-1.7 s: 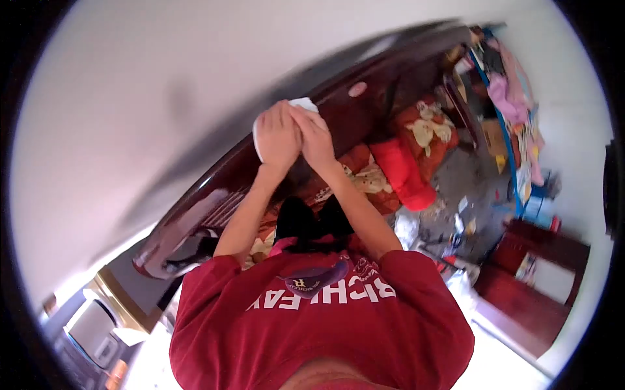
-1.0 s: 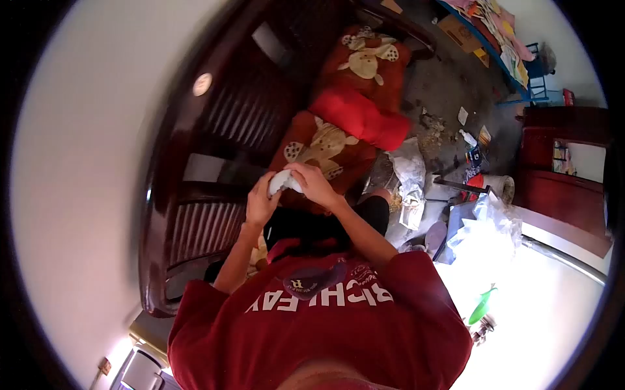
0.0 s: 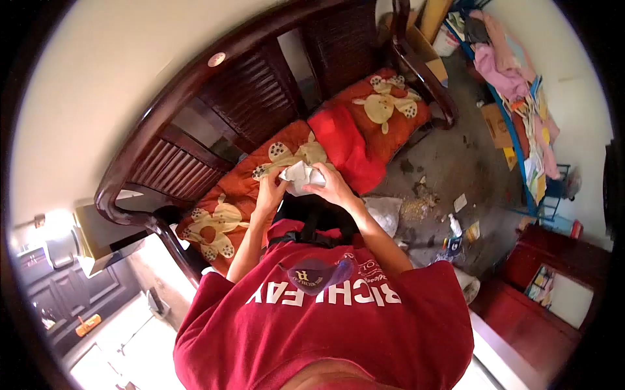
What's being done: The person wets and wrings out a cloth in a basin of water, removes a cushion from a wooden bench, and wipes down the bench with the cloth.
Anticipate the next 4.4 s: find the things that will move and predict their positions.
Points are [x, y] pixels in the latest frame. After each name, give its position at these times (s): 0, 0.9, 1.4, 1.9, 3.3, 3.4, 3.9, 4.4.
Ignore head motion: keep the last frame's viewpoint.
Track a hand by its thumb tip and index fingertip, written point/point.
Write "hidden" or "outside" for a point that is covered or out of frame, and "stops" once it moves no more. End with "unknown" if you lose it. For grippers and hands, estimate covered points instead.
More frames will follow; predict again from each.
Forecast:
white cloth: [302, 177] [221, 56] [239, 38] [257, 34] [302, 10] [303, 10] [306, 8] [310, 10]
left hand: [289, 177]/[287, 171] [209, 61]/[201, 59] [235, 44]/[229, 32] [269, 28]/[261, 20] [306, 12]/[296, 3] [305, 11]/[296, 3] [307, 10]/[298, 1] [312, 11]/[303, 2]
right hand: [304, 184]/[313, 170] [228, 53]/[229, 46] [244, 51]/[244, 44] [273, 41]/[270, 34] [312, 20]/[305, 6] [311, 20]/[306, 8] [313, 11]/[308, 4] [315, 19]/[311, 7]

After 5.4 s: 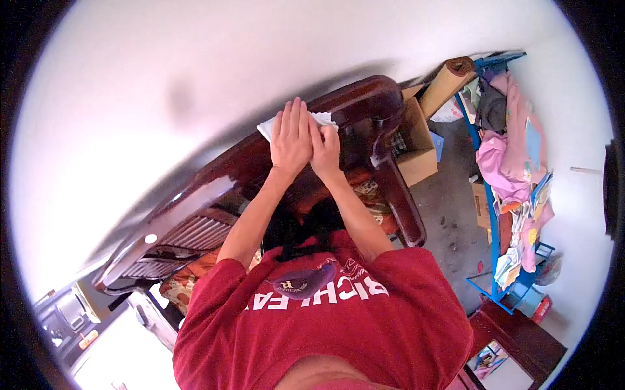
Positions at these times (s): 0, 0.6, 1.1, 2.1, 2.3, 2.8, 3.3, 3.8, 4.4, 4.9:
white cloth: [305, 124] [370, 84] [298, 126] [187, 202] [201, 199] [325, 231] [372, 260] [377, 269] [371, 274] [399, 286]
left hand: [310, 126]/[302, 104] [385, 89]/[381, 72] [298, 130]/[288, 110] [189, 204]/[181, 194] [210, 208]/[208, 200] [314, 233]/[314, 218] [367, 255]/[365, 254] [368, 267]/[366, 264] [360, 279]/[357, 272] [389, 288]/[386, 280]
right hand: [308, 137]/[313, 117] [383, 95]/[393, 83] [301, 141]/[303, 121] [200, 211]/[191, 198] [220, 213]/[218, 202] [322, 249]/[331, 246] [375, 263]/[379, 260] [382, 273]/[385, 262] [376, 270]/[375, 264] [404, 288]/[406, 278]

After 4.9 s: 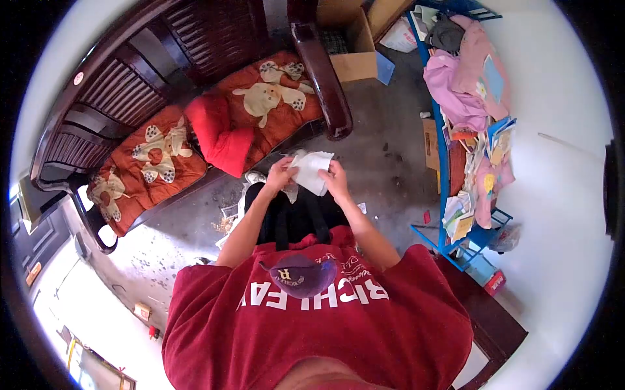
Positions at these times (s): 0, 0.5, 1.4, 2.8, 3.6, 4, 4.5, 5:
white cloth: [311, 171] [329, 118] [309, 60] [334, 123] [318, 86] [302, 48] [299, 24] outside
left hand: [298, 169]/[296, 161] [323, 134]/[313, 128] [320, 73]/[308, 61] [336, 136]/[321, 124] [332, 88]/[304, 89] [315, 51]/[286, 52] [315, 24]/[281, 30] outside
right hand: [318, 172]/[321, 161] [341, 118]/[341, 107] [322, 81]/[316, 64] [345, 139]/[347, 131] [330, 96]/[333, 91] [313, 58]/[317, 50] [314, 16]/[316, 17] outside

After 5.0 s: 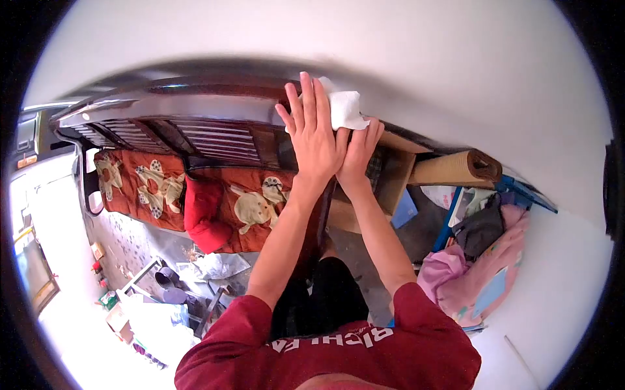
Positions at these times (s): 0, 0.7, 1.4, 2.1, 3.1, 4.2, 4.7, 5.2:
white cloth: [341, 107] [201, 89] [347, 127] [287, 237] [264, 257] [270, 253] [286, 263] [299, 315]
orange bear-print cushion with red back: [237, 207] [237, 207] [237, 207] [237, 207] [247, 201] [238, 212] [250, 217] [265, 262]
left hand: [345, 120]/[314, 83] [205, 95]/[183, 75] [349, 138]/[329, 102] [275, 244]/[268, 235] [217, 240]/[210, 238] [233, 241]/[222, 239] [241, 247]/[240, 246] [274, 307]/[260, 297]
right hand: [337, 128]/[351, 113] [213, 108]/[218, 100] [341, 147]/[351, 140] [291, 240]/[296, 235] [256, 248]/[262, 245] [256, 243]/[268, 225] [275, 246]/[289, 229] [297, 295]/[314, 279]

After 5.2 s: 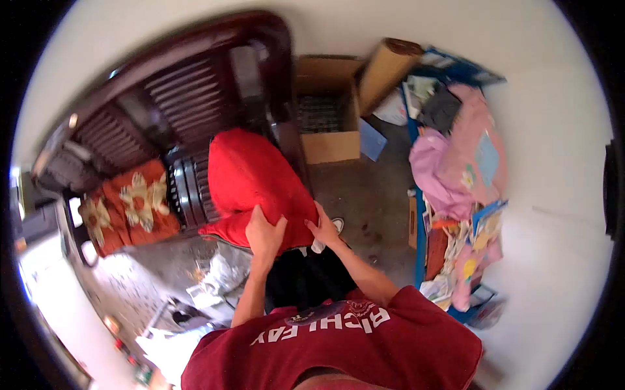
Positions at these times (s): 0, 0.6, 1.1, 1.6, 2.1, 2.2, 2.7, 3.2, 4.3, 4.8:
white cloth: [318, 245] hidden hidden hidden hidden hidden [447, 234] [374, 277] [244, 255] [197, 242]
orange bear-print cushion with red back: [259, 190] [427, 224] [434, 262] [506, 246] [513, 182] [497, 172] [481, 153] stops
left hand: [282, 216]/[264, 211] [429, 272]/[434, 259] [449, 279]/[451, 265] [510, 223]/[508, 215] [505, 153]/[496, 147] [480, 147]/[473, 139] [488, 217]/[493, 220] [394, 292]/[391, 292] [224, 288]/[226, 284] [167, 259]/[171, 255]
right hand: [305, 221]/[314, 199] [391, 250]/[401, 238] [399, 265]/[405, 265] [482, 248]/[484, 249] [498, 200]/[502, 204] [490, 198]/[493, 204] [452, 238]/[451, 247] [371, 290]/[361, 296] [232, 253]/[227, 241] [183, 237]/[184, 227]

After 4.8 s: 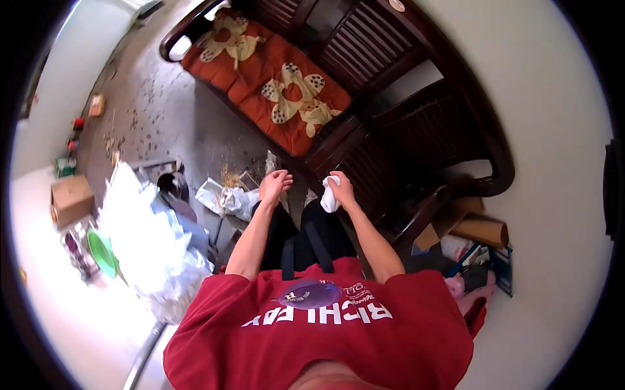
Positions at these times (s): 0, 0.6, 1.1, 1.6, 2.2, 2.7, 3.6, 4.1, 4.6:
white cloth: [330, 195] [301, 158] [308, 154] [332, 173] [292, 134] [297, 168] [313, 154] [291, 155] [293, 179]
orange bear-print cushion with red back: [266, 80] [266, 80] [268, 89] [283, 106] [262, 98] [264, 105] [288, 111] [283, 119] [306, 118]
left hand: [285, 169]/[288, 170] [281, 141]/[279, 150] [272, 150]/[275, 154] [289, 176]/[293, 181] [252, 139]/[248, 141] [267, 159]/[263, 130] [261, 127]/[255, 116] [257, 131]/[244, 124] [297, 136]/[294, 134]
right hand: [327, 179]/[331, 172] [303, 146]/[311, 149] [310, 137]/[311, 145] [340, 158]/[344, 158] [301, 122]/[300, 127] [296, 152]/[304, 153] [319, 141]/[322, 144] [288, 139]/[306, 140] [292, 162]/[311, 159]

